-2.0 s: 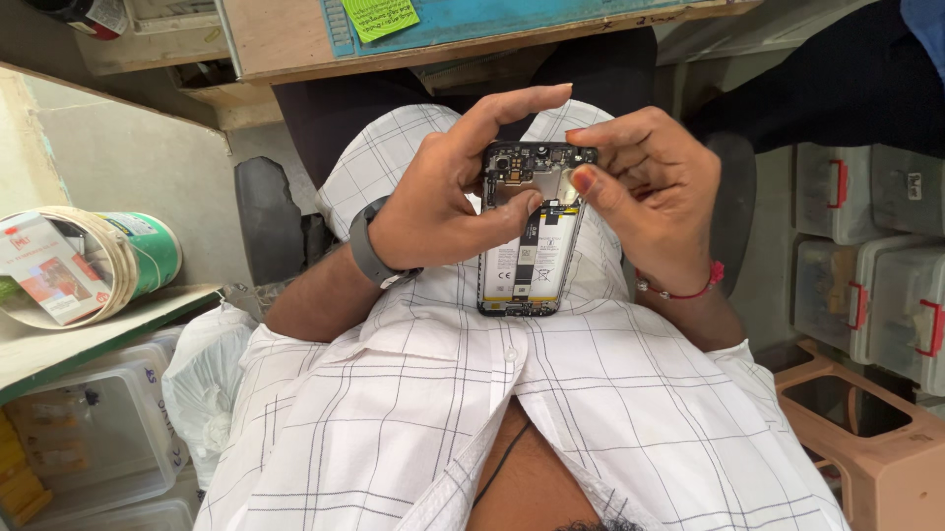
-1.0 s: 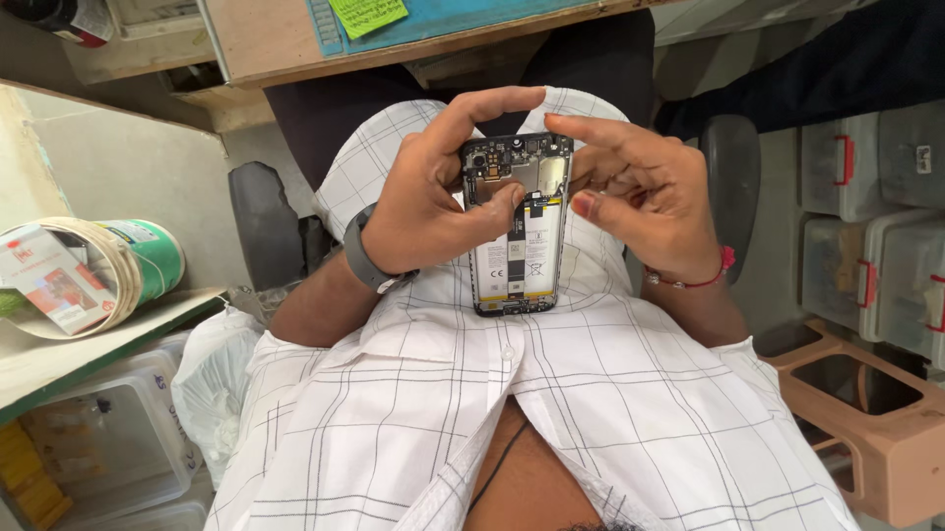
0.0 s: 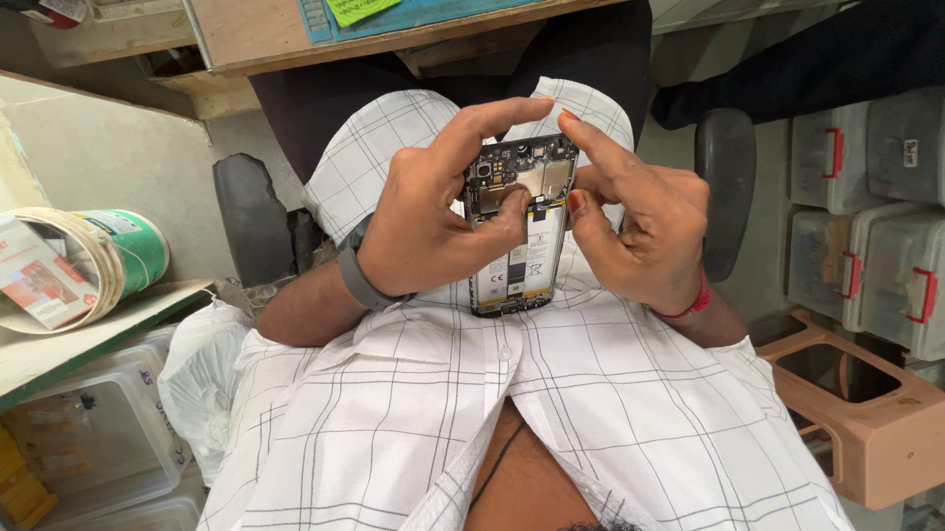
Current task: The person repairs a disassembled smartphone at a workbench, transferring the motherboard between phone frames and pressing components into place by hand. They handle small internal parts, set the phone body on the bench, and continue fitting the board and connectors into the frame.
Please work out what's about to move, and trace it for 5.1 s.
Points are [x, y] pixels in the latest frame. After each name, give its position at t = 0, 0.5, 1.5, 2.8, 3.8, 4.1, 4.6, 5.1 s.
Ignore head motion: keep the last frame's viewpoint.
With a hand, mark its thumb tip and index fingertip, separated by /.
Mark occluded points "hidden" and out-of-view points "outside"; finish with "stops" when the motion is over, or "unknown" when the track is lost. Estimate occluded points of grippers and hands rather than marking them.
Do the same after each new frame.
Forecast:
opened smartphone with white battery: [518, 224] [520, 226] [508, 222] [481, 230] [469, 224] [468, 227] [467, 229] [460, 229]
left hand: [521, 200]/[531, 110] [524, 198]/[538, 110] [507, 196]/[516, 110] [465, 203]/[460, 119] [453, 190]/[428, 109] [452, 196]/[424, 116] [450, 198]/[424, 116] [437, 207]/[405, 127]
right hand: [583, 191]/[577, 116] [585, 187]/[576, 114] [572, 218]/[561, 121] [541, 258]/[525, 214] [553, 274]/[520, 190] [546, 278]/[515, 193] [552, 274]/[525, 196] [551, 289]/[557, 282]

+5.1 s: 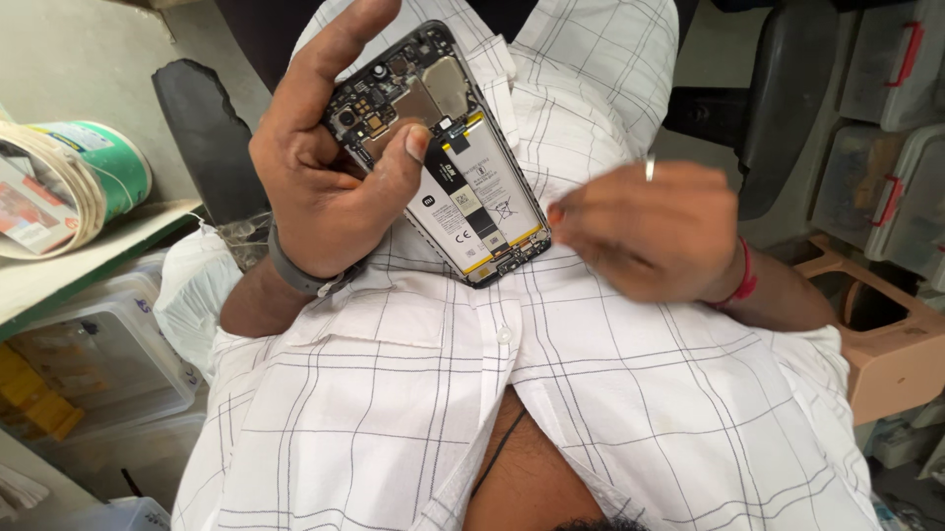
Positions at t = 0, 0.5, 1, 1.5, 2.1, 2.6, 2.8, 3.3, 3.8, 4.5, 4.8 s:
opened smartphone with white battery: [446, 158] [422, 170] [424, 167] [436, 165] [459, 149] [461, 154] [462, 156] [469, 160] [474, 163] stops
left hand: [416, 129]/[368, 13] [389, 153]/[330, 57] [394, 153]/[324, 46] [406, 149]/[341, 34] [444, 100]/outside [449, 108]/outside [447, 113]/outside [459, 118]/outside [462, 117]/outside [464, 122]/outside [465, 121]/outside
right hand: [556, 230]/[564, 224] [533, 223]/[536, 212] [521, 202]/[518, 190] [510, 186]/[512, 168] [556, 219]/[547, 215] [555, 198]/[542, 192] [553, 172]/[540, 174] [548, 138]/[540, 136] [543, 120]/[535, 118] [553, 107]/[544, 109] [549, 105]/[539, 105]

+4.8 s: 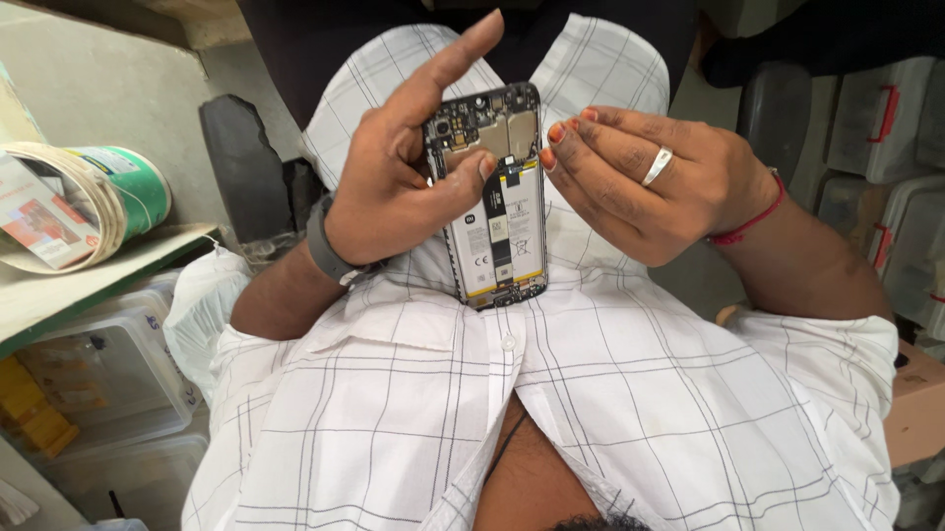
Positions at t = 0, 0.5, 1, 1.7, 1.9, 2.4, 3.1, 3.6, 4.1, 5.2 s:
opened smartphone with white battery: [492, 198] [539, 64] outside outside outside outside outside outside outside outside
left hand: [481, 159]/[476, 44] [533, 22]/outside outside outside outside outside outside outside outside outside

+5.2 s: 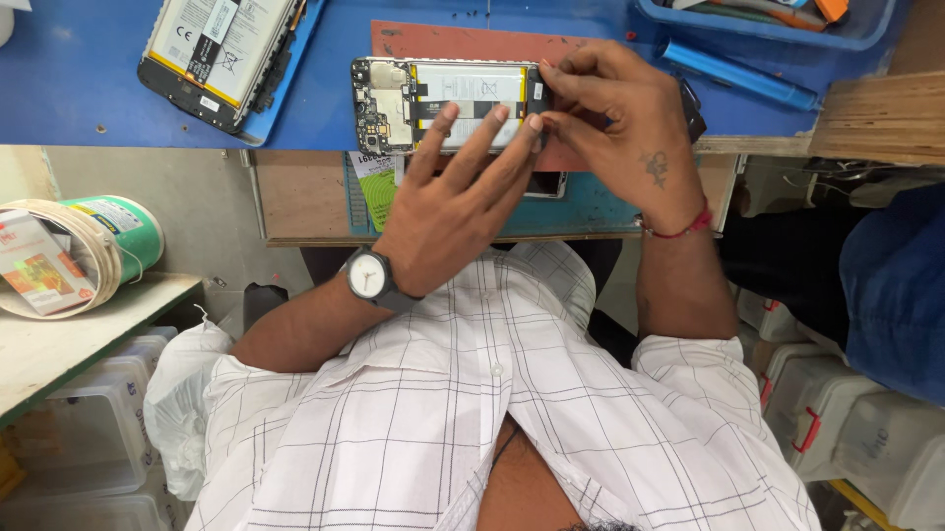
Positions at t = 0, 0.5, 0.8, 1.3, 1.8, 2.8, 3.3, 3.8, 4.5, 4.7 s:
opened smartphone with white battery: [450, 106] [444, 90] [446, 112] [429, 105] [426, 96] [425, 80] [423, 86] [430, 96] [438, 109] [456, 118]
black speaker cover with white sticker: [537, 100] [529, 90] [534, 103] [523, 105] [522, 97] [521, 83] [521, 90] [523, 96] [528, 115] [534, 121]
left hand: [506, 183]/[526, 146] [517, 173]/[533, 133] [511, 189]/[533, 134] [501, 185]/[521, 134] [495, 178]/[524, 120] [499, 160]/[524, 105] [499, 165]/[517, 120] [494, 170]/[518, 114] [498, 166]/[520, 123] [495, 156]/[520, 108]
right hand: [546, 112]/[538, 70] [538, 91]/[539, 62] [542, 86]/[540, 65] [529, 81]/[535, 55] [531, 79]/[536, 53] [531, 55]/[532, 38] [531, 60]/[529, 48] [524, 61]/[538, 56] [540, 73]/[547, 62] [569, 141]/[565, 124]

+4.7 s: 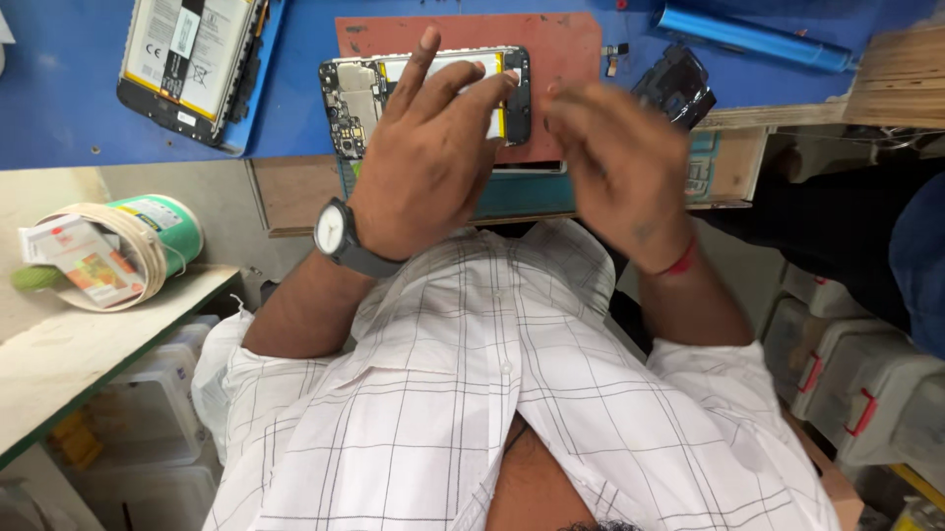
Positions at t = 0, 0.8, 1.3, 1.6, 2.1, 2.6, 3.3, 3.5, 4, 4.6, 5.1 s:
opened smartphone with white battery: [422, 102] [442, 88] [441, 123] [434, 132] [441, 123] [470, 129] [476, 128] [476, 128] [476, 113] [484, 110] [490, 106]
black speaker cover with white sticker: [517, 97] [529, 80] [521, 113] [517, 118] [523, 108] [559, 119] [572, 115] [572, 115] [570, 120] [575, 121] [586, 131]
blue electric screwdriver: [756, 41] [756, 41] [756, 41] [710, 49] [807, 155] [694, 158] [833, 90] [750, 42] [790, 76] stops
tiny camera module with flex cable: [614, 56] [614, 56] [614, 56] [614, 56] [614, 56] [614, 56] [614, 56] [614, 56] [614, 56] [654, 41] [661, 93]
left hand: [482, 138]/[503, 83] [503, 142]/[510, 109] [483, 170]/[493, 104] [464, 179]/[429, 59] [453, 156]/[435, 62] [466, 159]/[445, 74] [359, 172]/[338, 178] [348, 169]/[325, 164] [392, 158]/[397, 177] [411, 137]/[398, 158] [415, 130]/[393, 143]
right hand: [558, 117]/[550, 98] [521, 164]/[521, 128] [702, 106]/[700, 67] [739, 67]/[734, 32] [742, 155]/[934, 143] [652, 148]/[825, 173] [798, 100]/[876, 80] [762, 77]/[773, 26] [703, 76]/[702, 41] [658, 62]/[665, 54] [673, 107]/[686, 101]

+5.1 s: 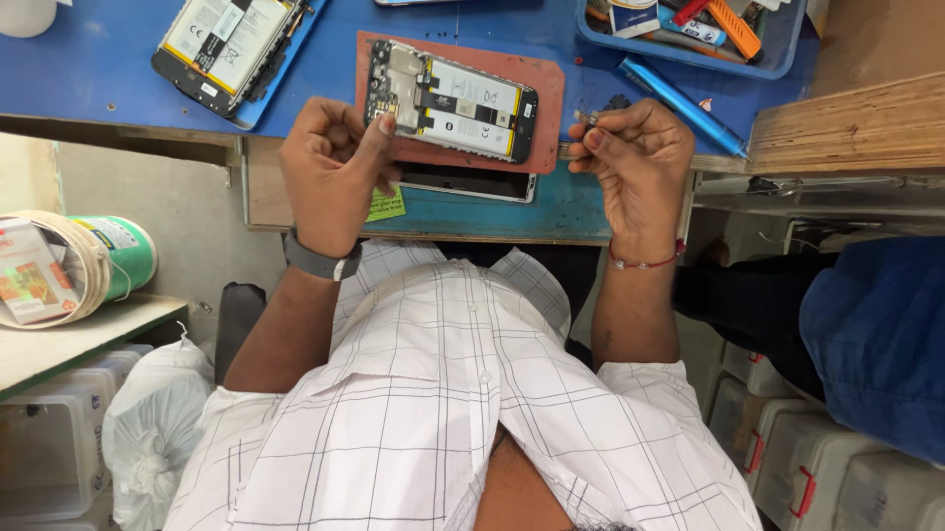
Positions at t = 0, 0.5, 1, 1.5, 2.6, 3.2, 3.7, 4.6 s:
opened smartphone with white battery: [450, 103] [451, 90] [468, 290] [448, 351] [393, 465] [401, 466] [402, 468] [408, 471]
black speaker cover with white sticker: [524, 124] [515, 137] [446, 363] [420, 415] [362, 519] [367, 520] [369, 524] [374, 524]
tiny camera module with flex cable: [586, 118] [567, 136] [472, 249] [452, 330] [349, 522] [370, 515] [385, 504] hidden
left hand: [386, 120]/[366, 131] [409, 95]/[383, 58] [454, 245]/[465, 220] [445, 320]/[464, 292] [398, 463]/[415, 422] [416, 452]/[424, 418] [418, 465]/[426, 424] [420, 472]/[426, 420]
right hand: [595, 126]/[604, 121] [577, 140]/[591, 122] [504, 243]/[507, 226] [480, 318]/[478, 307] [409, 456]/[403, 449] [421, 444]/[418, 436] [430, 436]/[429, 431] [435, 444]/[444, 428]

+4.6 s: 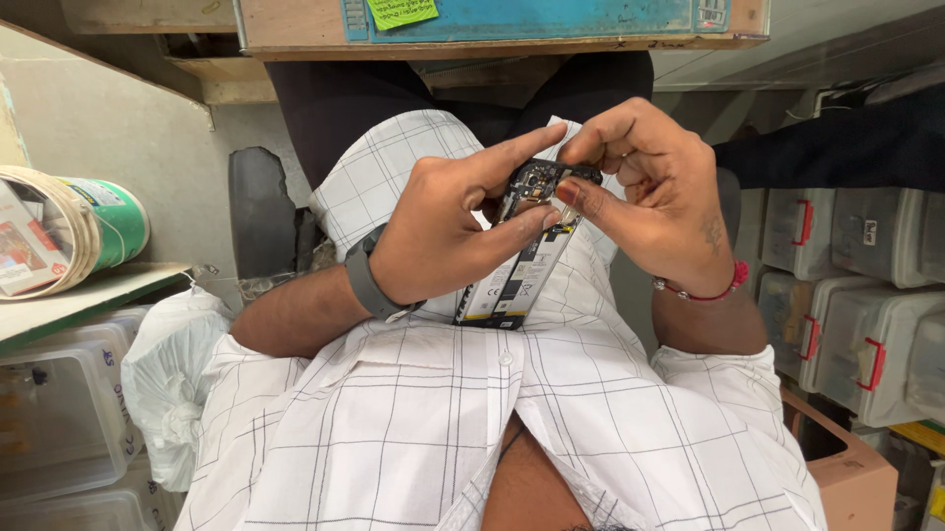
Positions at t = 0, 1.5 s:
left hand: [553, 219]/[559, 127] [528, 219]/[552, 156]
right hand: [564, 187]/[580, 149] [565, 224]/[593, 175]

